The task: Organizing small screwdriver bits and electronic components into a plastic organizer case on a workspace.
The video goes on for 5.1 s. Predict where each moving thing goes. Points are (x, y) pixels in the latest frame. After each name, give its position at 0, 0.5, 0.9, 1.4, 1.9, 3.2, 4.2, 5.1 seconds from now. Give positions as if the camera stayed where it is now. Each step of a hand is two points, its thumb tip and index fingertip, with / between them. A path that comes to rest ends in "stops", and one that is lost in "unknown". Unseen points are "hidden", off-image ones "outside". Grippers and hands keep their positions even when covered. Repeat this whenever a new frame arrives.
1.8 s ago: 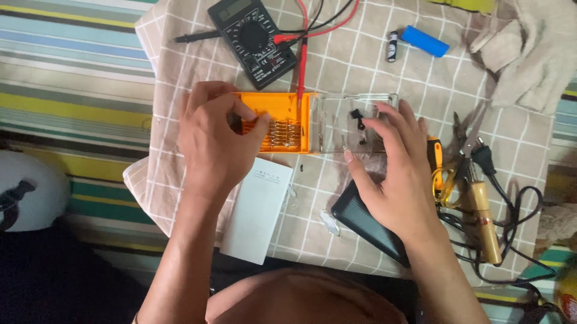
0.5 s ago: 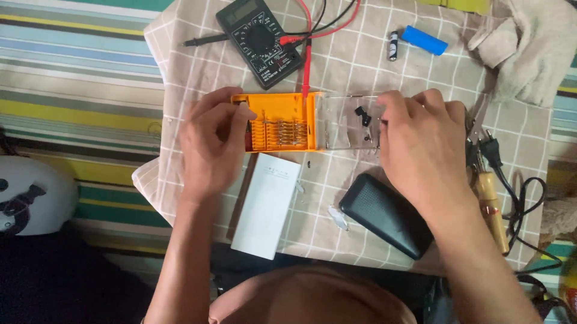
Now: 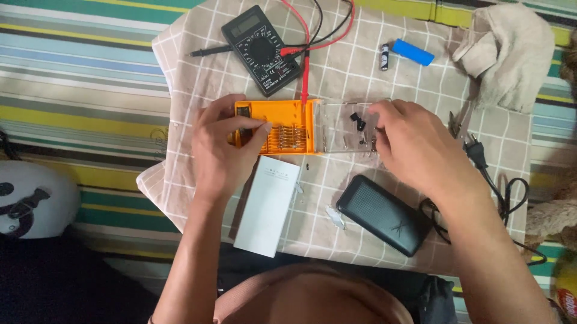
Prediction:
small metal screwdriver bit: hidden hidden hidden hidden (339, 143) (270, 129) (275, 129) hidden
left hand: (263, 126)/(261, 121) (265, 127)/(262, 127) (265, 128)/(256, 127) (265, 126)/(258, 125) (253, 118)/(249, 112) (263, 131)/(261, 132) (262, 131)/(261, 129) (262, 127)/(249, 140)
right hand: (382, 134)/(375, 111) (382, 138)/(387, 130) (387, 141)/(393, 138) (403, 147)/(394, 139) (349, 132)/(350, 131) (350, 130)/(351, 129) (352, 131)/(351, 130) (384, 142)/(375, 132)

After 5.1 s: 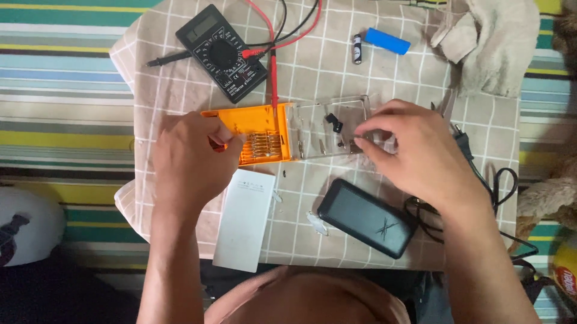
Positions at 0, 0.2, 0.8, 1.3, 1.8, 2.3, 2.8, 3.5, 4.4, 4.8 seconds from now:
small metal screwdriver bit: (355, 144) (355, 143) (354, 142) (360, 119) (289, 152) (279, 174) (283, 178) (224, 154) (243, 140) (244, 139)
left hand: (234, 137)/(220, 153) (236, 137)/(228, 152) (219, 125)/(221, 141) (191, 129)/(203, 136) (293, 183)/(275, 157) (275, 181)/(269, 172) (283, 194)/(263, 174) (220, 157)/(216, 151) (242, 143)/(230, 142) (239, 142)/(233, 146)
right hand: (363, 144)/(353, 133) (360, 151)/(360, 140) (365, 147)/(364, 143) (364, 128)/(366, 126) (293, 159)/(289, 162) (290, 177)/(286, 177) (294, 171)/(283, 173) (304, 167)/(299, 138) (325, 137)/(327, 138) (329, 136)/(330, 133)

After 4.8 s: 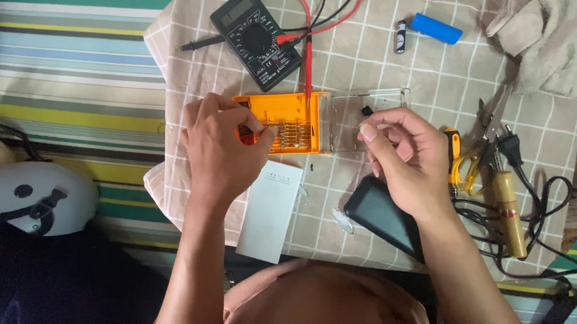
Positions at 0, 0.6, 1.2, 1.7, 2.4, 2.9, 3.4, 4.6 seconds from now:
small metal screwdriver bit: hidden hidden hidden hidden (391, 138) (397, 128) (396, 102) (319, 181)
left hand: (268, 131)/(262, 134) (266, 128)/(259, 125) (262, 129)/(265, 126) (270, 128)/(258, 136) (272, 128)/(259, 146) (258, 120)/(251, 125) (292, 130)/(285, 132) (319, 188)/(312, 187)
right hand: (364, 130)/(366, 127) (367, 126)/(368, 127) (375, 125)/(376, 128) (384, 135)/(389, 127) (396, 143)/(396, 140) (401, 135)/(399, 135) (396, 109)/(402, 110) (324, 180)/(320, 178)

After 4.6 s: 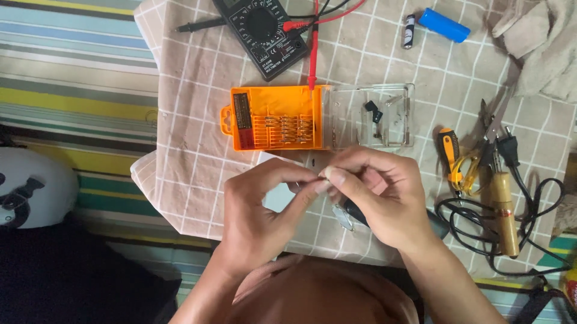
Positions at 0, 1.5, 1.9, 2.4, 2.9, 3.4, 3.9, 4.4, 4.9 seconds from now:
small metal screwdriver bit: (325, 177) (274, 127) (275, 125) hidden hidden hidden hidden hidden hidden
left hand: (326, 184)/(318, 183) (268, 126)/(261, 134) (270, 127)/(265, 129) (266, 125)/(252, 147) (268, 123)/(261, 132) (262, 120)/(256, 131) (260, 119)/(258, 126) (258, 121)/(255, 126) (226, 118)/(239, 124)
right hand: (330, 176)/(325, 174) (433, 109)/(392, 114) (443, 104)/(398, 111) (410, 112)/(411, 119) (382, 123)/(391, 104) (381, 109)/(388, 97) (405, 92)/(411, 91) (415, 122)/(418, 104) (408, 99)/(410, 99)

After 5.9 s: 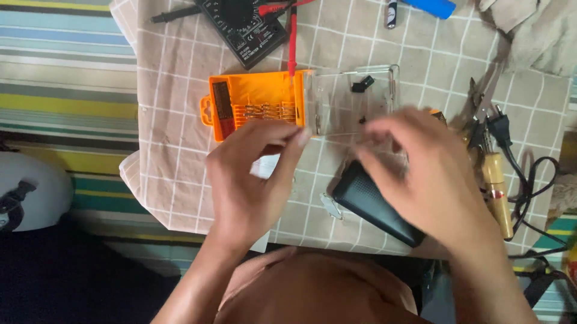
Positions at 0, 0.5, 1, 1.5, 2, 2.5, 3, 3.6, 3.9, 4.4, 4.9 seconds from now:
small metal screwdriver bit: hidden hidden hidden hidden (315, 179) (228, 134) (249, 121) (251, 118) hidden hidden hidden
left hand: (304, 135)/(303, 137) (326, 176)/(347, 166) (336, 169)/(327, 171) (323, 177)/(328, 173) (317, 184)/(312, 176) (221, 135)/(216, 131) (246, 122)/(238, 117) (246, 120)/(240, 121) (247, 120)/(238, 114) (241, 121)/(232, 114) (240, 121)/(232, 116)
right hand: (361, 148)/(363, 134) (344, 203)/(363, 161) (349, 189)/(363, 165) (334, 165)/(338, 193) (319, 162)/(331, 190) (337, 121)/(340, 127) (345, 104)/(350, 116) (360, 98)/(362, 111) (410, 81)/(411, 84) (376, 137)/(373, 115) (385, 107)/(381, 102)

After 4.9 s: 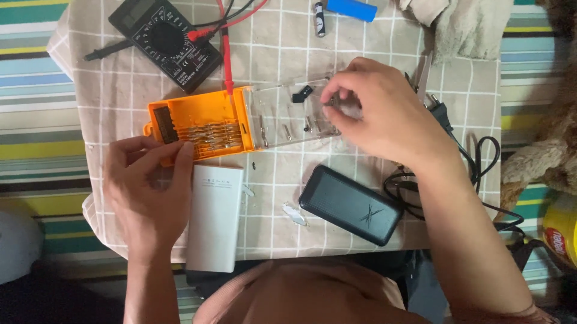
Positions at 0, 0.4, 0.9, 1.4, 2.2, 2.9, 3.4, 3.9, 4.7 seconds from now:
small metal screwdriver bit: hidden hidden hidden hidden (323, 116) (272, 156) (262, 156) (177, 149) (200, 143)
small metal screwdriver bit: hidden hidden hidden hidden (326, 115) (278, 153) (269, 158) (280, 149) (284, 145)
left hand: (189, 145)/(181, 142) (189, 145)/(183, 143) (189, 148)/(181, 142) (188, 148)/(181, 142) (177, 152)/(176, 144) (253, 164)/(263, 134) (255, 158)/(258, 154) (167, 151)/(164, 144) (192, 145)/(185, 149)
right hand: (327, 112)/(323, 108) (342, 123)/(333, 110) (325, 168)/(338, 127) (323, 145)/(325, 118) (322, 124)/(348, 122) (275, 178)/(265, 165) (269, 169)/(271, 165) (277, 163)/(276, 156) (279, 156)/(281, 153)

